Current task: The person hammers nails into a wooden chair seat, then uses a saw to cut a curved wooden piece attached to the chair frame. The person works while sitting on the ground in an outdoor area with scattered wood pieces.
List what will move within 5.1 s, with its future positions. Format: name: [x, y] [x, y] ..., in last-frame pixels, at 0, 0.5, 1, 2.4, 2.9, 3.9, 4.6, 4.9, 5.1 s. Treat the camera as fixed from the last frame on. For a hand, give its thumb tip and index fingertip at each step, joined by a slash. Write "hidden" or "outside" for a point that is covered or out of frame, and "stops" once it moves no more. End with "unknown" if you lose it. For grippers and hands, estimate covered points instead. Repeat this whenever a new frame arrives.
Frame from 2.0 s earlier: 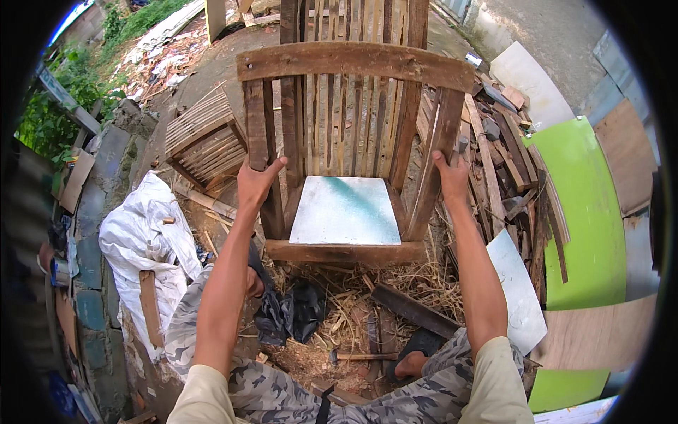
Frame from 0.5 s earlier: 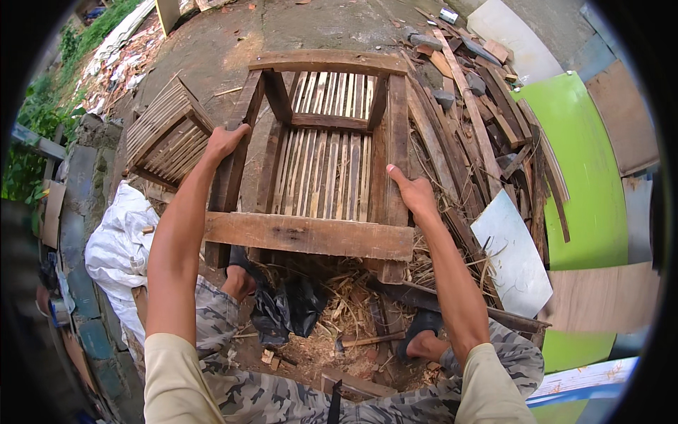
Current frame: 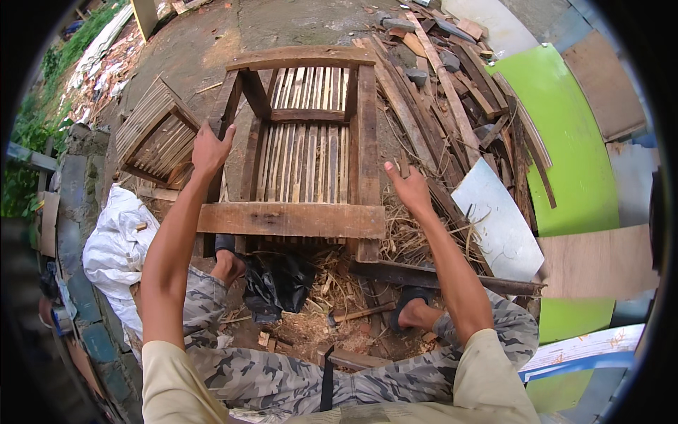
hand saw with wooden handle: hidden [425, 223] [424, 232] [602, 171] [573, 158] [477, 255] [377, 248] [363, 239] [363, 240]
long split bamboo piece: [443, 279] [443, 279] [453, 280] [405, 259] [326, 170] [343, 174] [340, 173] [340, 162] [341, 157]
left hand: [234, 125]/[207, 124] [372, 269]/[378, 254] [390, 289]/[394, 267] [328, 258]/[334, 222] [236, 215]/[206, 180] [284, 194]/[266, 167] [330, 185]/[304, 164] [330, 173]/[303, 154] [328, 166]/[297, 156]
right hand: [385, 167]/[400, 181] [426, 275]/[436, 264] [427, 276]/[430, 270] [545, 230]/[564, 228] [525, 224]/[543, 221] [474, 286]/[472, 278] [397, 318]/[390, 316] [378, 313]/[378, 306] [380, 305]/[382, 292]

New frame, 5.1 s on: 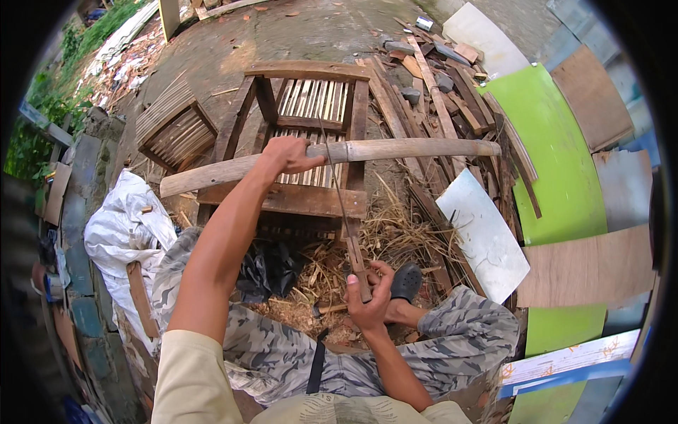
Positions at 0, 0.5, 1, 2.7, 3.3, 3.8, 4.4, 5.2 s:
hand saw with wooden handle: [345, 217] [341, 216] [341, 216] [334, 174] [344, 219] [343, 216] [336, 154] [346, 227]
left hand: [322, 159]/[297, 152] [317, 153]/[289, 159] [316, 151]/[290, 163] [322, 149]/[292, 164] [323, 147]/[295, 162] stops
right hand: [357, 276]/[360, 266] [348, 278]/[360, 254] [348, 275]/[360, 252] [340, 230]/[353, 204] [352, 276]/[360, 253] [352, 276]/[361, 253] [350, 220]/[359, 200] [359, 297]/[370, 269]

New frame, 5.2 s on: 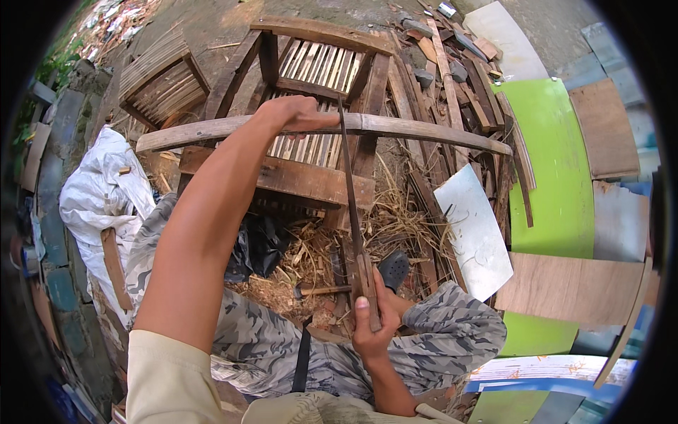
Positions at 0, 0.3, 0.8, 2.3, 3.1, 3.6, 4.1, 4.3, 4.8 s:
hand saw with wooden handle: [354, 217] [348, 142] [343, 155] [352, 221] [346, 155] [351, 190] [354, 212] [351, 149] [348, 130]
left hand: [337, 118]/[299, 129] [336, 116]/[298, 130] [332, 115]/[293, 127] [329, 119]/[295, 130] [327, 111]/[299, 118] [316, 140]/[303, 111] [300, 129]/[295, 125] stops
right hand: [361, 297]/[375, 266] [349, 211]/[364, 184] [349, 229]/[366, 201] [356, 297]/[373, 264] [349, 230]/[366, 202] [355, 263]/[370, 234] [355, 293]/[372, 264] [351, 225]/[364, 198] [350, 218]/[362, 182]

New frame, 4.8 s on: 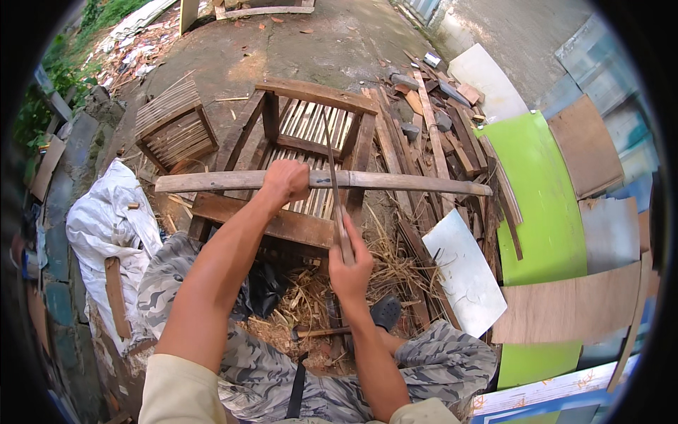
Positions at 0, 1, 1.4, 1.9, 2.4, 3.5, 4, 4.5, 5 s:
hand saw with wooden handle: [335, 185] [333, 177] [335, 186] [338, 183] [340, 171] [334, 225] [333, 243] [324, 264] [338, 251]
right hand: [338, 260]/[348, 229] [338, 244]/[347, 211] [342, 252]/[351, 221] [341, 246]/[350, 211] [339, 234]/[348, 204] [340, 292]/[348, 260] [336, 306]/[347, 272] [331, 327]/[340, 298] [340, 324]/[360, 298]

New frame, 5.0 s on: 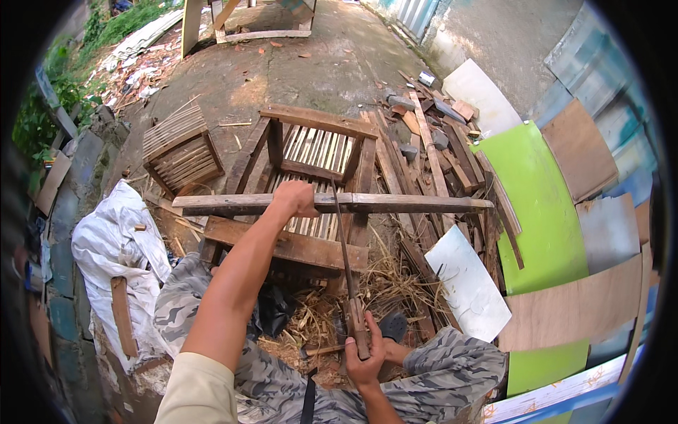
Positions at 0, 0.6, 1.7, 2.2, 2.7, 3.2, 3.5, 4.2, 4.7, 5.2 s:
hand saw with wooden handle: [347, 270] [350, 286] [344, 291] [345, 289] [348, 278] [348, 275] [344, 263] [345, 215] stops
left hand: [316, 217]/[301, 204] [328, 210]/[305, 198] [322, 205]/[295, 203] [321, 204]/[293, 204] [327, 206]/[295, 205] [330, 207]/[300, 206] [331, 207]/[300, 209] [331, 198]/[302, 205] [333, 205]/[304, 208] [333, 206]/[303, 208]
right hand: [351, 340]/[369, 314] [347, 356]/[366, 328] [346, 354]/[363, 321] [350, 350]/[365, 315] [351, 338]/[365, 303] [353, 330]/[366, 297] [348, 328]/[360, 296] [345, 288]/[360, 257] [347, 280]/[359, 248] [346, 279]/[361, 247]

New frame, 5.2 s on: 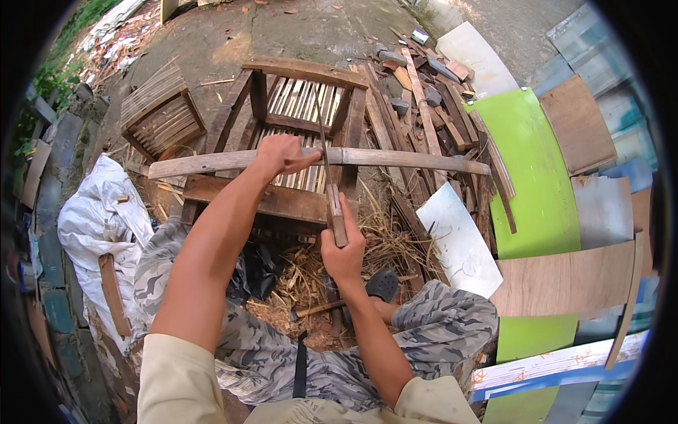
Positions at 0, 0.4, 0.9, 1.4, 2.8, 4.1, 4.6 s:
left hand: [316, 157]/[285, 162] [315, 151]/[287, 161] [310, 148]/[287, 162] [310, 146]/[288, 160] [310, 144]/[287, 156] [310, 149]/[290, 159] [307, 141]/[285, 152]
right hand: [332, 235]/[348, 200] [336, 252]/[348, 216] [333, 239]/[343, 204] [331, 236]/[341, 201] [335, 242]/[345, 205] [335, 250]/[348, 213] [325, 221]/[340, 187]

